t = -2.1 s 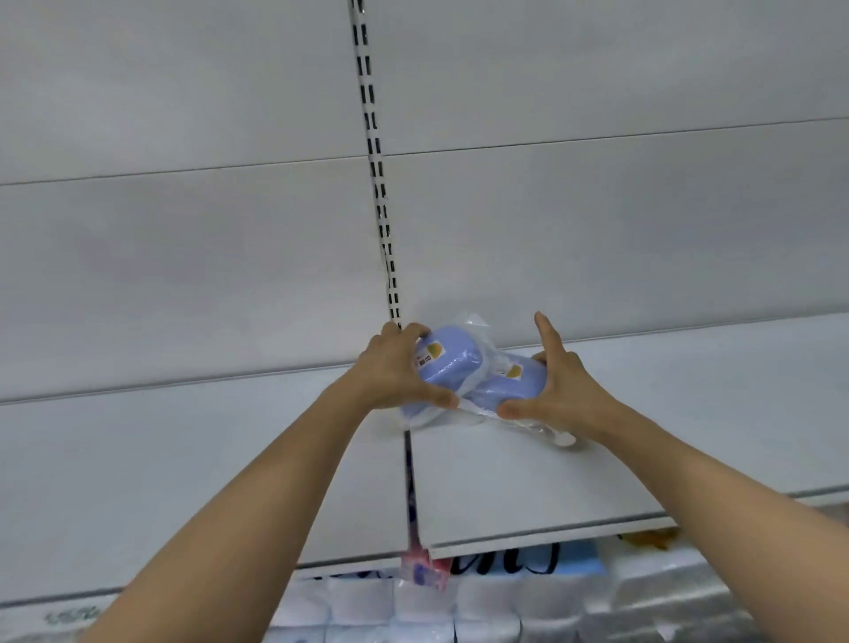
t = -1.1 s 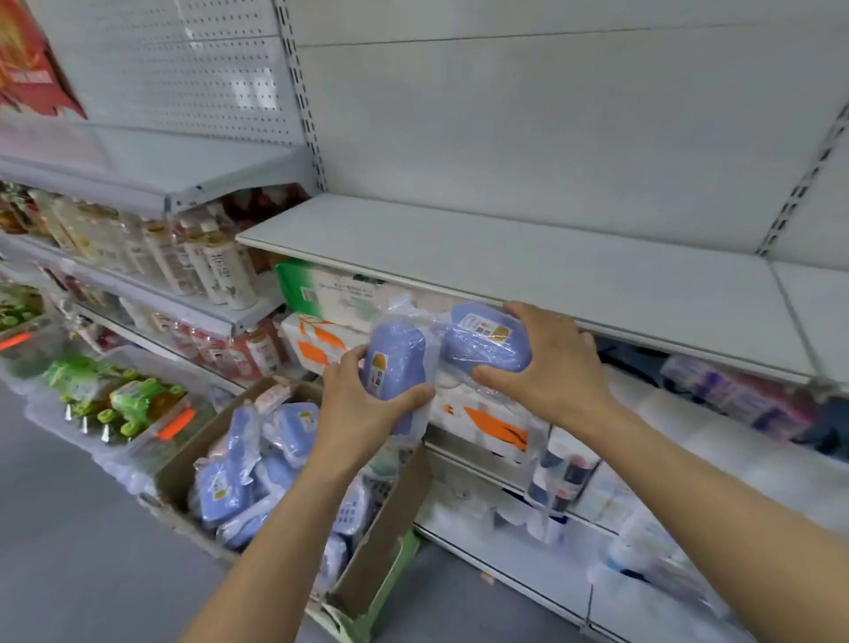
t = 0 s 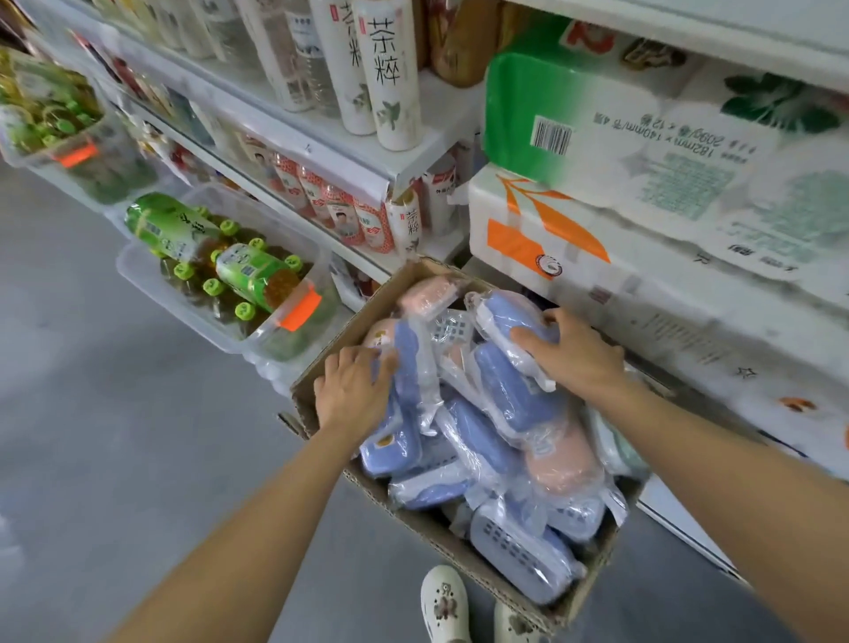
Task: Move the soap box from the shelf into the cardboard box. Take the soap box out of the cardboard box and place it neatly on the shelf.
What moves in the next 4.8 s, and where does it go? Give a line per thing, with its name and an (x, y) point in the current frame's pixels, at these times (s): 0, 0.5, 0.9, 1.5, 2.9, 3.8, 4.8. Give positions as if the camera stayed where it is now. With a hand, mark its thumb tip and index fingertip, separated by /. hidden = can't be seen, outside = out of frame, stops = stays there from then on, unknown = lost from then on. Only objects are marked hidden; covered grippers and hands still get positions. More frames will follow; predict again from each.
wrapped blue soap box: (515, 325) (530, 326) (534, 332) (486, 319) outside hidden outside
pair of wrapped blue soap boxes: (409, 365) (450, 338) (468, 357) (451, 372) outside hidden outside
left hand: (388, 351)/(377, 351) (463, 342)/(424, 336) (480, 334)/(449, 350) (429, 309)/(424, 320) outside/(699, 370) unknown
right hand: (513, 326)/(546, 318) (534, 334)/(561, 324) (540, 348)/(563, 322) (485, 348)/(514, 296) outside unknown

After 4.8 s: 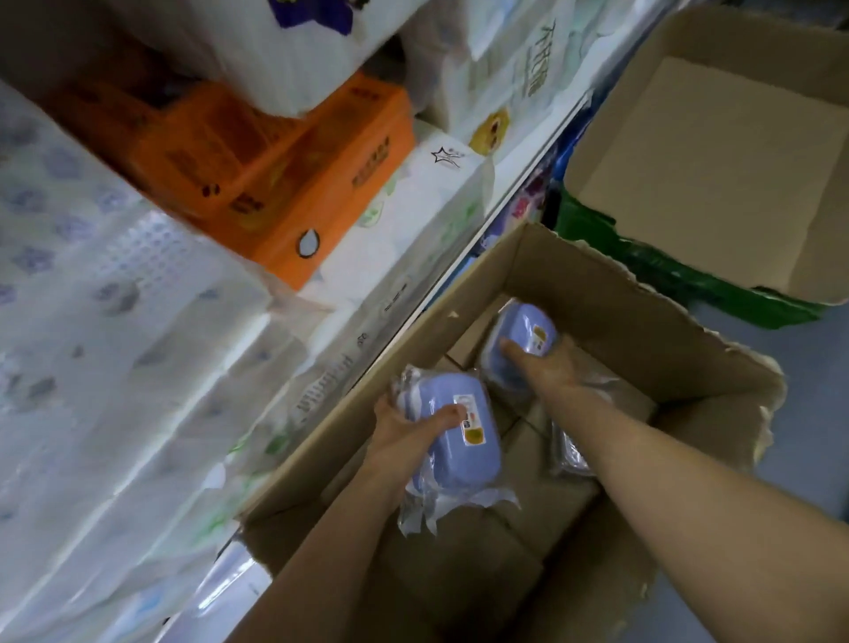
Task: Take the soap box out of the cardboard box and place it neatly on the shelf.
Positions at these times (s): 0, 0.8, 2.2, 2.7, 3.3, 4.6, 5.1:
wrapped blue soap box: (520, 342) (496, 330) stops
pair of wrapped blue soap boxes: (455, 432) (559, 359) (562, 373) (562, 379) (562, 387) stops
wrapped grey soap box: (578, 441) (578, 441) (650, 417) (542, 520) hidden hidden hidden
left hand: (459, 409)/(405, 391) (563, 353)/(532, 324) (568, 405)/(532, 354) (540, 569)/(457, 438) unknown
right hand: (494, 342)/(542, 345) (565, 362)/(564, 358) (637, 374)/(682, 366) (561, 468)/(567, 426) unknown

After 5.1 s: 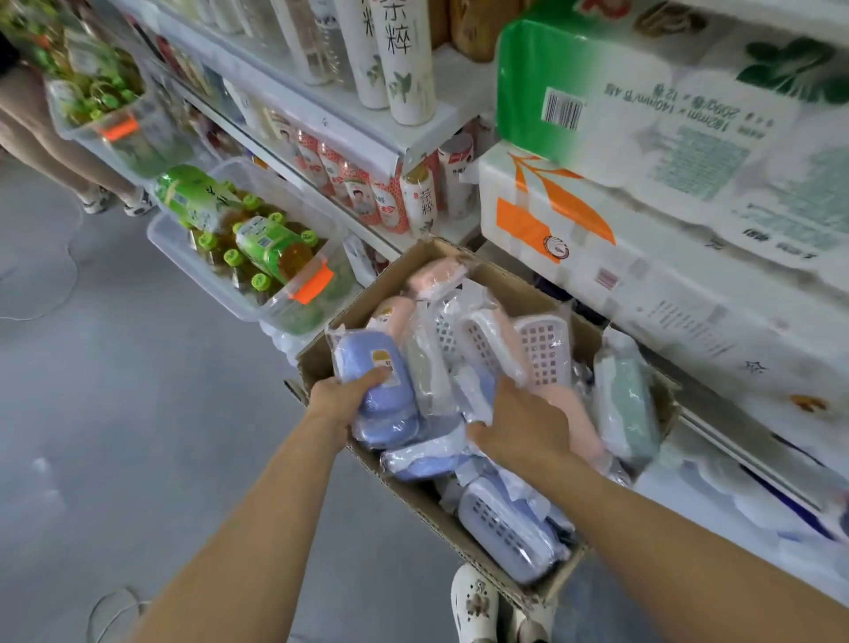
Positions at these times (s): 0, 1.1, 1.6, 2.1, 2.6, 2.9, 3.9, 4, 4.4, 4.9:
wrapped blue soap box: (373, 373) hidden hidden outside outside outside outside hidden outside outside

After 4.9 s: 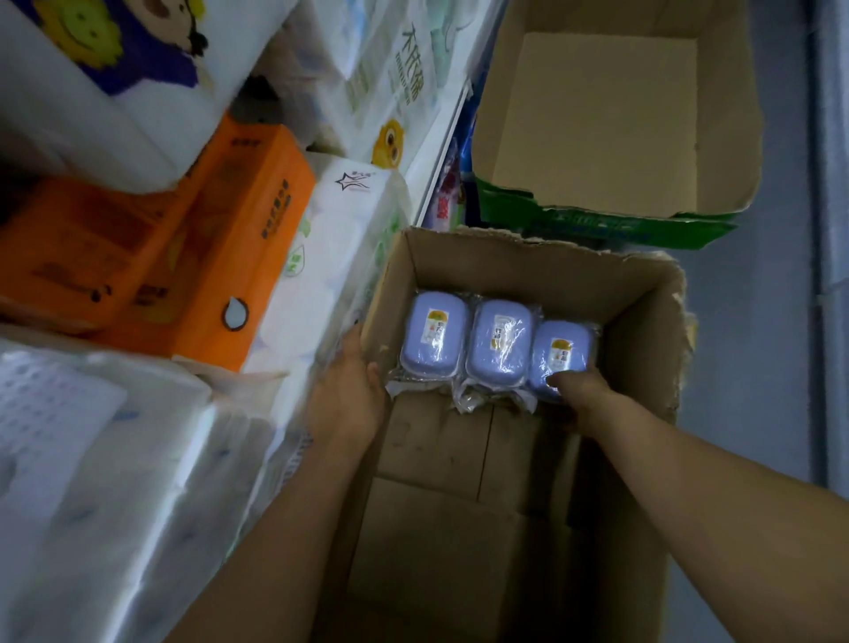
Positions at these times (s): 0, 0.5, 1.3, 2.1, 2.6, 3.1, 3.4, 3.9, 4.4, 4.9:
wrapped blue soap box: hidden hidden hidden hidden hidden hidden hidden hidden outside (482, 366)
wrapped blue soap box: hidden hidden hidden hidden hidden hidden hidden hidden (519, 581) (575, 337)
left hand: (372, 362)/(353, 322) (412, 501)/(334, 425) unknown
right hand: (539, 382)/(567, 368) (533, 494)/(533, 450) unknown

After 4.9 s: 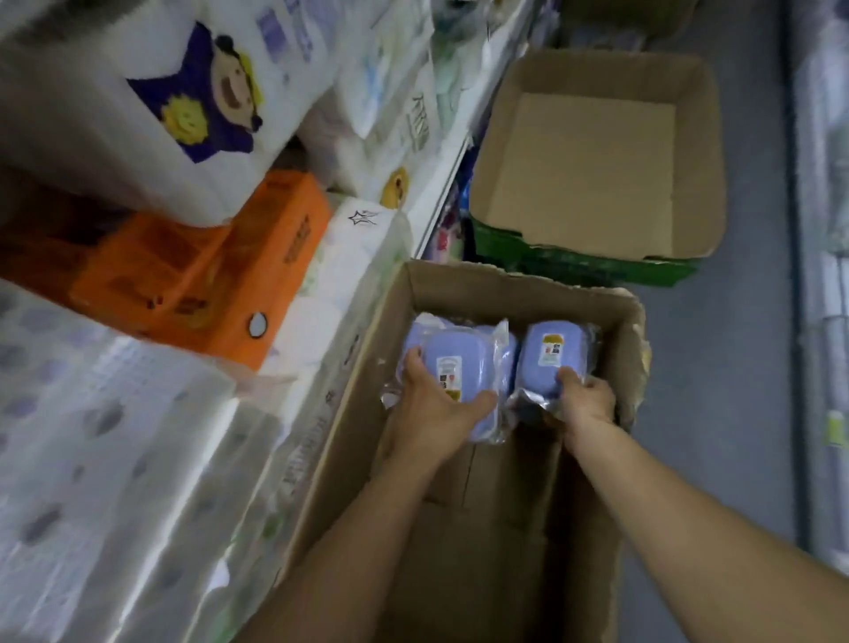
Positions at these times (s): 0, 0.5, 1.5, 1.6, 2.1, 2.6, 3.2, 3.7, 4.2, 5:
wrapped blue soap box: (460, 378) (489, 351) (486, 358) stops
wrapped blue soap box: (552, 359) (549, 371) (550, 379) stops
left hand: (491, 392)/(415, 343) (500, 391)/(485, 330) unknown
right hand: (553, 369)/(562, 376) (541, 410)/(577, 367) outside unknown

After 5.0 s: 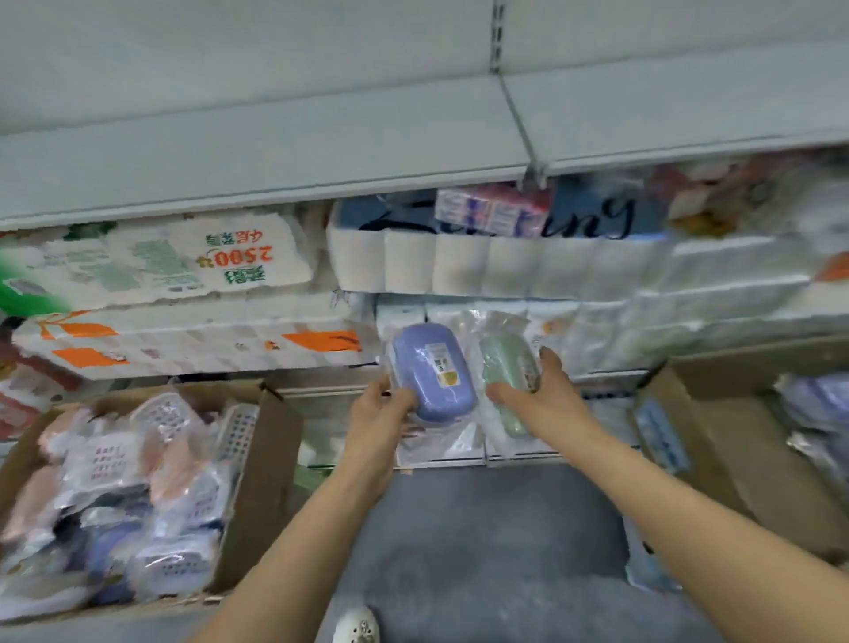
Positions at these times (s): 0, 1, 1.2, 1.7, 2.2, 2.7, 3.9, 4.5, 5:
wrapped blue soap box: (432, 373) (732, 337) (751, 338) outside outside outside hidden hidden hidden
wrapped green soap box: (508, 377) (694, 424) (704, 426) (690, 429) (690, 429) (690, 429) hidden hidden hidden
left hand: (418, 401)/(416, 391) (688, 336)/(692, 334) (707, 338)/(722, 343) (796, 357)/(809, 334) (750, 359)/(795, 334) (792, 365)/(797, 327) (170, 485)/(155, 445) (108, 544)/(101, 517) (120, 542)/(103, 516)
right hand: (486, 383)/(534, 351) (692, 401)/(718, 439) (735, 404)/(721, 420) outside outside outside (206, 467)/(218, 417) (168, 545)/(176, 518) (163, 538)/(168, 514)

